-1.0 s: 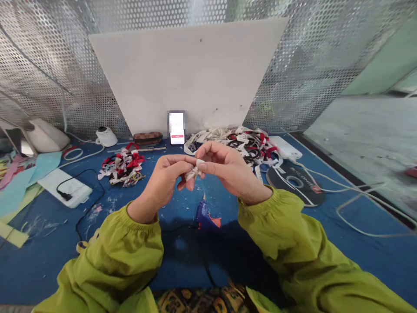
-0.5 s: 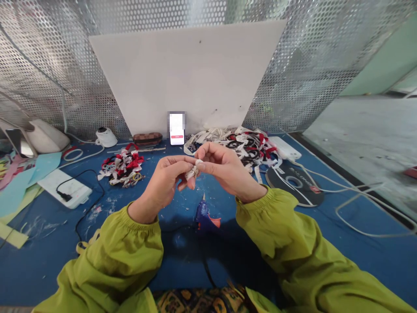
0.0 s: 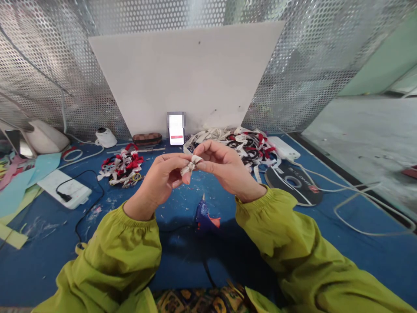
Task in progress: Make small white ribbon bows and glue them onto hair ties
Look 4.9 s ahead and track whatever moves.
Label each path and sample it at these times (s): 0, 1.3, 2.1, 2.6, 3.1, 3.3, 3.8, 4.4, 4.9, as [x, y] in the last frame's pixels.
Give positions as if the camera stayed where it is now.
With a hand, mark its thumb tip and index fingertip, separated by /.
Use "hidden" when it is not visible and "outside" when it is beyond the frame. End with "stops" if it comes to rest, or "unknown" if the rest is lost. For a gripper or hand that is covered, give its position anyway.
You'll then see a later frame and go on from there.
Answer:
small white ribbon bow: [192, 164] [194, 158] [195, 159] [198, 157] [193, 156] [195, 158] [197, 155] [179, 146] [194, 157]
left hand: [190, 163]/[199, 163] [199, 154]/[188, 158] [196, 151]/[187, 158] [195, 152]/[190, 159] [191, 149]/[184, 156] [197, 151]/[190, 156] [196, 153]/[199, 158] [175, 141]/[179, 150] [191, 153]/[195, 160]
right hand: [195, 164]/[199, 157] [197, 155]/[201, 159] [198, 154]/[201, 160] [204, 153]/[208, 159] [198, 154]/[201, 157] [200, 153]/[204, 163] [199, 154]/[202, 167] [198, 158]/[207, 174] [194, 159]/[197, 164]

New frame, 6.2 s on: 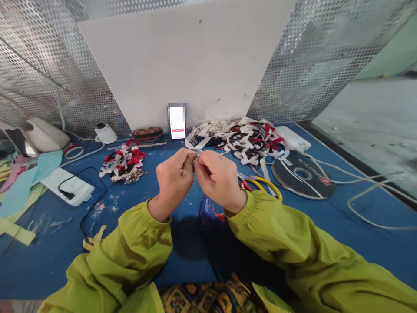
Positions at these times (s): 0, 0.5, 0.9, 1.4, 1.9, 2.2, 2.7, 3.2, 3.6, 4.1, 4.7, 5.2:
small white ribbon bow: [197, 155] [195, 150] [197, 144] [200, 147] [199, 153] [201, 153] [200, 163] [198, 158] [196, 153] [193, 151] [190, 158] [187, 155]
left hand: [193, 154]/[198, 161] [190, 139]/[198, 146] [190, 147]/[196, 136] [188, 155]/[193, 135] [185, 157]/[191, 138] [186, 156]/[194, 137] [194, 162]/[193, 159] [199, 160]/[193, 164] [193, 156]/[191, 157] [193, 153]/[188, 157] [190, 150]/[185, 157] [190, 147]/[184, 154]
right hand: [198, 162]/[207, 175] [199, 149]/[202, 162] [198, 147]/[201, 158] [195, 147]/[197, 154] [195, 154]/[194, 159] [192, 154]/[193, 157] [198, 167]/[194, 160] [198, 169]/[195, 158] [188, 166]/[194, 160] [190, 161]/[196, 157] [194, 162]/[197, 173] [190, 159]/[195, 166]

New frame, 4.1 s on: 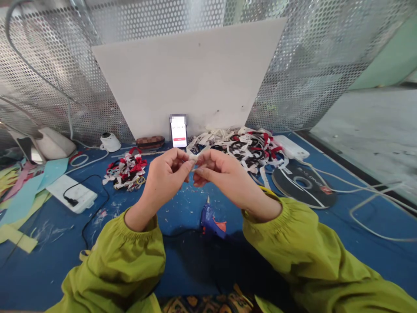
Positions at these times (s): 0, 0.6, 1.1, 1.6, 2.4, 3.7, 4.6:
small white ribbon bow: [194, 160] [191, 167] [188, 164] [194, 165] [196, 168] [199, 165] [201, 161]
left hand: [195, 162]/[190, 166] [192, 159]/[187, 166] [192, 156]/[186, 163] [188, 154]/[194, 157] [189, 162]/[193, 148] [188, 159]/[188, 148] [196, 160]/[189, 162]
right hand: [191, 169]/[197, 166] [195, 171]/[198, 181] [191, 167]/[196, 174] [189, 170]/[194, 175] [195, 168]/[193, 171] [190, 168]/[195, 171] [197, 161]/[199, 170]

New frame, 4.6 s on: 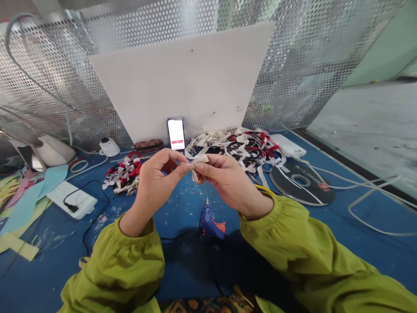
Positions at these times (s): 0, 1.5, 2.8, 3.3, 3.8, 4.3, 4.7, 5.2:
left hand: [192, 163]/[185, 165] [188, 156]/[181, 173] [197, 163]/[190, 172] [189, 156]/[191, 170] [192, 157]/[191, 173] [196, 161]/[193, 173] [197, 165]/[193, 169] [193, 160]/[191, 168]
right hand: [192, 164]/[195, 173] [191, 168]/[196, 178] [191, 177]/[200, 188] [187, 167]/[193, 176] [188, 174]/[198, 182] [189, 171]/[197, 187] [190, 179]/[192, 190] [194, 162]/[203, 172]

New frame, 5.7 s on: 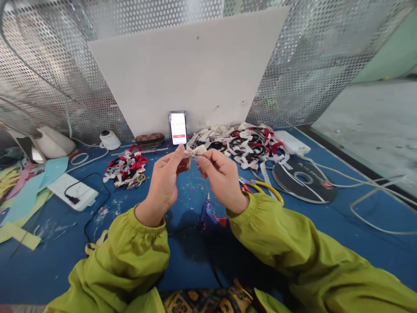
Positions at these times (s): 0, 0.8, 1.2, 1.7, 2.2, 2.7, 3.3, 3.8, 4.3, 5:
small white ribbon bow: [194, 152] [185, 150] [191, 159] [178, 192] [171, 181] [177, 181] [182, 185] [186, 186] [183, 183] [187, 185]
red and yellow scissors: [250, 185] [250, 185] [250, 190] [249, 192] [220, 210] [218, 221] [221, 218] [223, 216] [236, 204] [249, 202]
left hand: [188, 144]/[193, 156] [189, 150]/[185, 155] [196, 160]/[194, 162] [189, 189]/[182, 190] [178, 177]/[179, 176] [179, 177]/[181, 182] [189, 181]/[189, 185] [194, 185]/[190, 192] [191, 182]/[188, 187] [195, 186]/[189, 185]
right hand: [198, 157]/[202, 168] [229, 139]/[228, 128] [261, 197]/[260, 191] [256, 199]/[253, 182] [224, 201]/[207, 200] [226, 216]/[205, 223] [226, 212]/[209, 221] [227, 209]/[209, 220] [237, 191]/[218, 198] [250, 201]/[254, 198]

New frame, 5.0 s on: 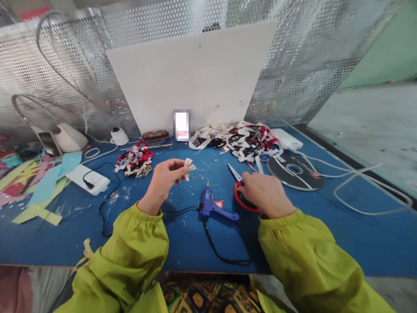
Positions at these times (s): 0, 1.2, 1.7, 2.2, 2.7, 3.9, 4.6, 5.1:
small white ribbon bow: [188, 166] [206, 183] [206, 186] [208, 184] [206, 183] [207, 185] stops
left hand: [194, 166]/[190, 167] [211, 187]/[206, 192] [209, 190]/[203, 195] [210, 188]/[202, 195] [206, 183]/[205, 191] [204, 180]/[204, 187] [207, 182]/[206, 187] [208, 186]/[209, 188]
right hand: [243, 185]/[247, 184] [207, 183]/[210, 192] [208, 188]/[219, 196] [210, 189]/[224, 196] [207, 185]/[213, 197] [213, 181]/[212, 184] [211, 183]/[210, 183] [207, 185]/[209, 187]

